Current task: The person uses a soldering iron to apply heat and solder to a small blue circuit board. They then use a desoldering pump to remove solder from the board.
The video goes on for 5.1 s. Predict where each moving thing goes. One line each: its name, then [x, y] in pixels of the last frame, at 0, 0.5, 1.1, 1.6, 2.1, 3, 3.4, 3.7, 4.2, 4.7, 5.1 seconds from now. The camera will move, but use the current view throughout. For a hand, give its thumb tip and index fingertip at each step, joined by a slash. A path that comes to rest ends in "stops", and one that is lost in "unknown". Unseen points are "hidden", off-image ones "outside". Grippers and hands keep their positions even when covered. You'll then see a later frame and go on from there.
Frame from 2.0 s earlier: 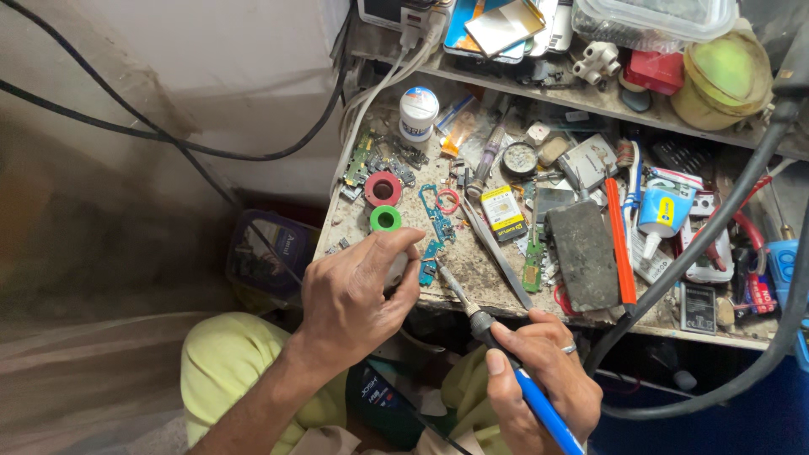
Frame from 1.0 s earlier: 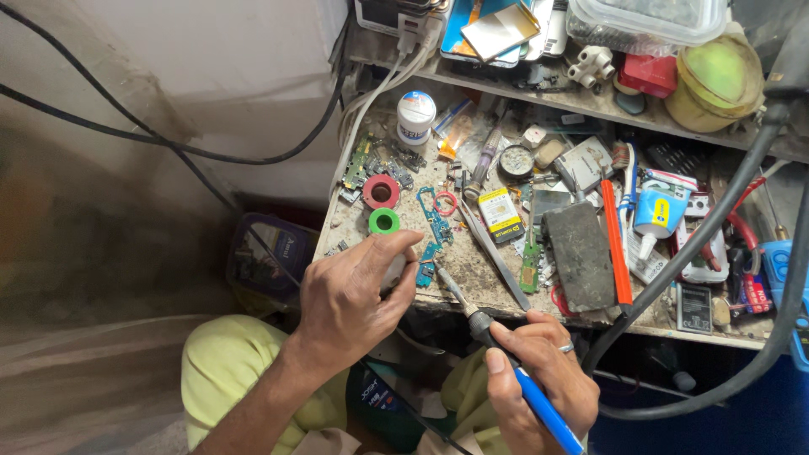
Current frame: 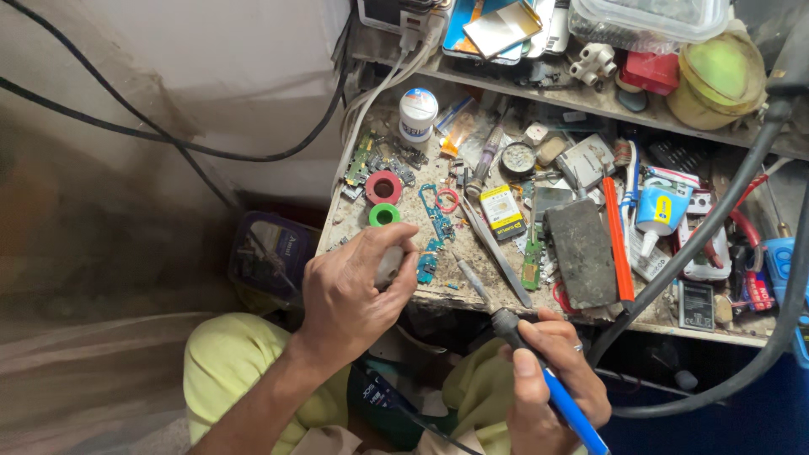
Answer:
blue-handled soldering iron: [537, 361] [527, 364] [514, 359] [503, 362] [504, 362] [506, 361] [528, 363] [518, 359] [506, 361] stops
left hand: [414, 255]/[410, 225] [417, 254]/[411, 225] [421, 256]/[417, 222] [420, 259]/[417, 222] [417, 272]/[416, 232] [417, 262]/[413, 245] [419, 249]/[411, 223] [421, 252]/[416, 218] [419, 253]/[413, 220] [421, 258]/[411, 217] [417, 267]/[412, 220]
right hand: [516, 354]/[525, 323] [506, 353]/[515, 322] [493, 347]/[503, 319] [485, 350]/[495, 324] [485, 350]/[495, 325] [488, 352]/[498, 325] [510, 352]/[521, 323] [497, 351]/[510, 323] [485, 352]/[497, 325] [483, 348]/[492, 331] [484, 349]/[492, 330]

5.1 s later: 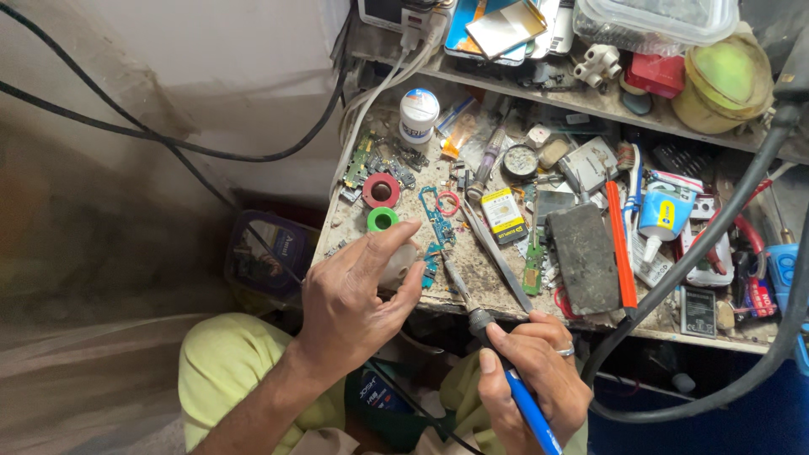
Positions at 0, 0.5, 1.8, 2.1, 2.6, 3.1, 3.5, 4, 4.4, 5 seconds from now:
blue-handled soldering iron: [504, 363] [504, 362] [508, 360] [505, 361] [506, 362] [506, 363] [526, 364] [526, 366] stops
left hand: [422, 265]/[417, 218] [421, 260]/[418, 234] [426, 255]/[416, 231] [427, 255]/[416, 229] [421, 262]/[414, 221] [423, 257]/[413, 232] [427, 252]/[408, 230] [425, 258]/[401, 235] [426, 264]/[404, 241] [427, 266]/[407, 242]
right hand: [488, 348]/[496, 329] [487, 348]/[497, 329] [489, 348]/[501, 325] [489, 348]/[497, 327] [489, 347]/[498, 326] [489, 348]/[499, 325] [506, 353]/[519, 326] [506, 355]/[518, 330] [507, 360]/[517, 334] [516, 370]/[523, 345]

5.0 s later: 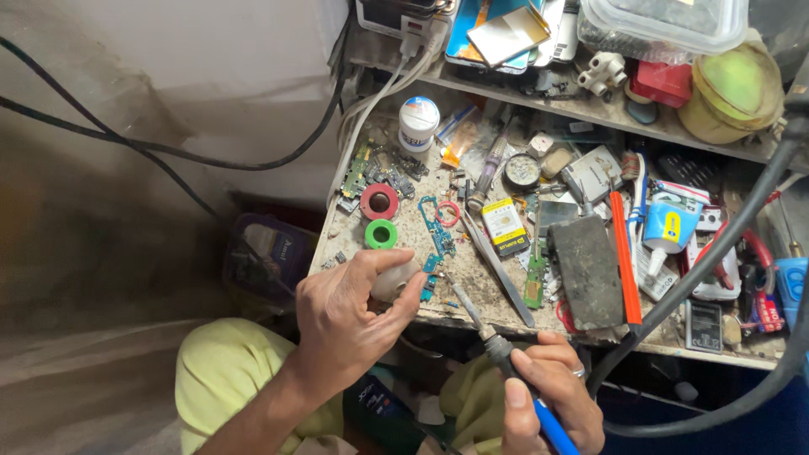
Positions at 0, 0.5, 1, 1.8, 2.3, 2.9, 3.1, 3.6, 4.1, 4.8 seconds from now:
blue-handled soldering iron: [521, 383] [517, 382] [515, 383] [508, 382] [508, 381] [508, 381] [509, 382] [524, 377] [512, 374] [504, 374]
right hand: [514, 382]/[522, 356] [509, 379]/[515, 353] [504, 376]/[511, 352] [494, 377]/[503, 354] [493, 375]/[500, 352] [493, 376]/[499, 351] [494, 375]/[500, 351] [511, 376]/[521, 346] [495, 366]/[506, 340] [485, 372]/[494, 343]

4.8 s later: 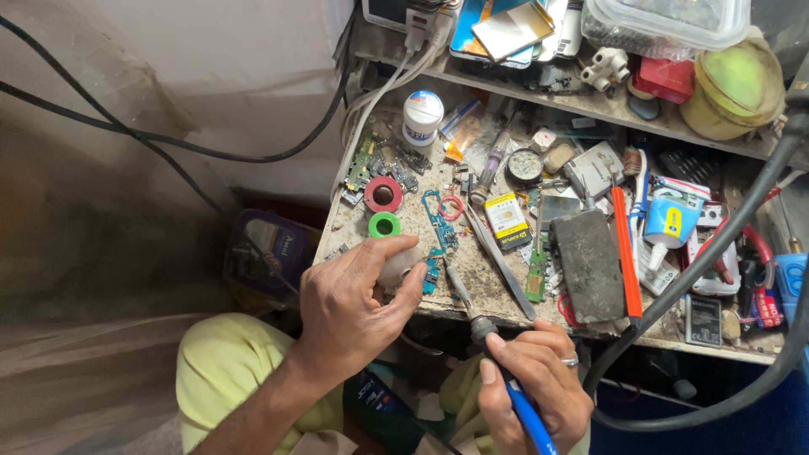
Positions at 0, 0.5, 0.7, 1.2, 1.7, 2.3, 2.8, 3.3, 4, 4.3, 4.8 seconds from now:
blue-handled soldering iron: [506, 369] [502, 371] [502, 371] [503, 371] [529, 373] [533, 373] [608, 389] [589, 393] [540, 373] stops
white solder wire spool: [398, 267] [399, 267] [399, 267] [399, 266] [392, 261] [385, 252] [544, 252] [552, 261] stops
left hand: [423, 267]/[411, 239] [423, 268]/[411, 239] [422, 267]/[408, 240] [422, 268]/[409, 241] [420, 264]/[401, 235] [413, 263]/[390, 215] [530, 230]/[533, 157] [443, 282]/[429, 264] [437, 282]/[422, 271] [437, 282]/[421, 270] [436, 282]/[425, 260]
right hand: [487, 367]/[496, 338] [485, 370]/[491, 341] [484, 370]/[492, 342] [484, 371]/[492, 342] [513, 373]/[525, 343] [521, 372]/[530, 336] [607, 406]/[613, 364] [586, 414]/[599, 375] [524, 375]/[538, 344] [521, 369]/[536, 339] [518, 365]/[531, 338]

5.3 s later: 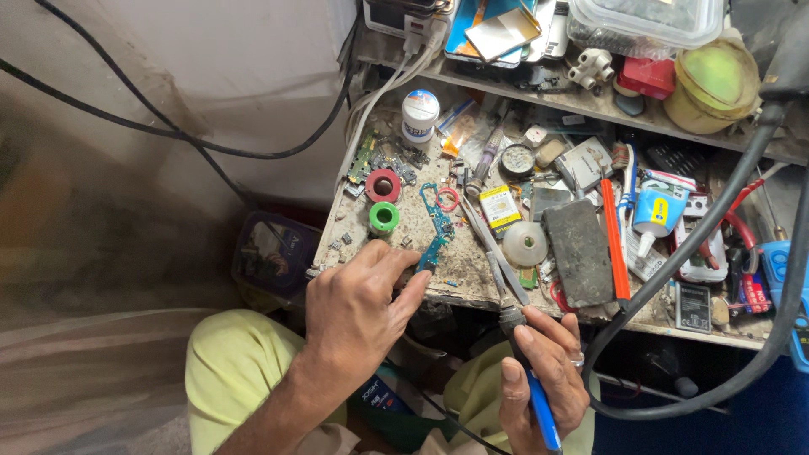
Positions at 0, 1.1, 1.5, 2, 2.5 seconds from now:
blue-handled soldering iron: [527, 363] [526, 364] [529, 363] [404, 367] [160, 407]
small blue circuit board: [440, 233] [440, 238] [437, 267] stops
left hand: [428, 276]/[418, 257] [426, 278]/[417, 264] [415, 284]/[414, 261] [404, 452]/[399, 392] [197, 391]/[163, 367]
right hand: [508, 357]/[521, 331] [508, 359]/[521, 333] [507, 350]/[521, 324] [401, 357]/[392, 340] [180, 418]/[115, 387]

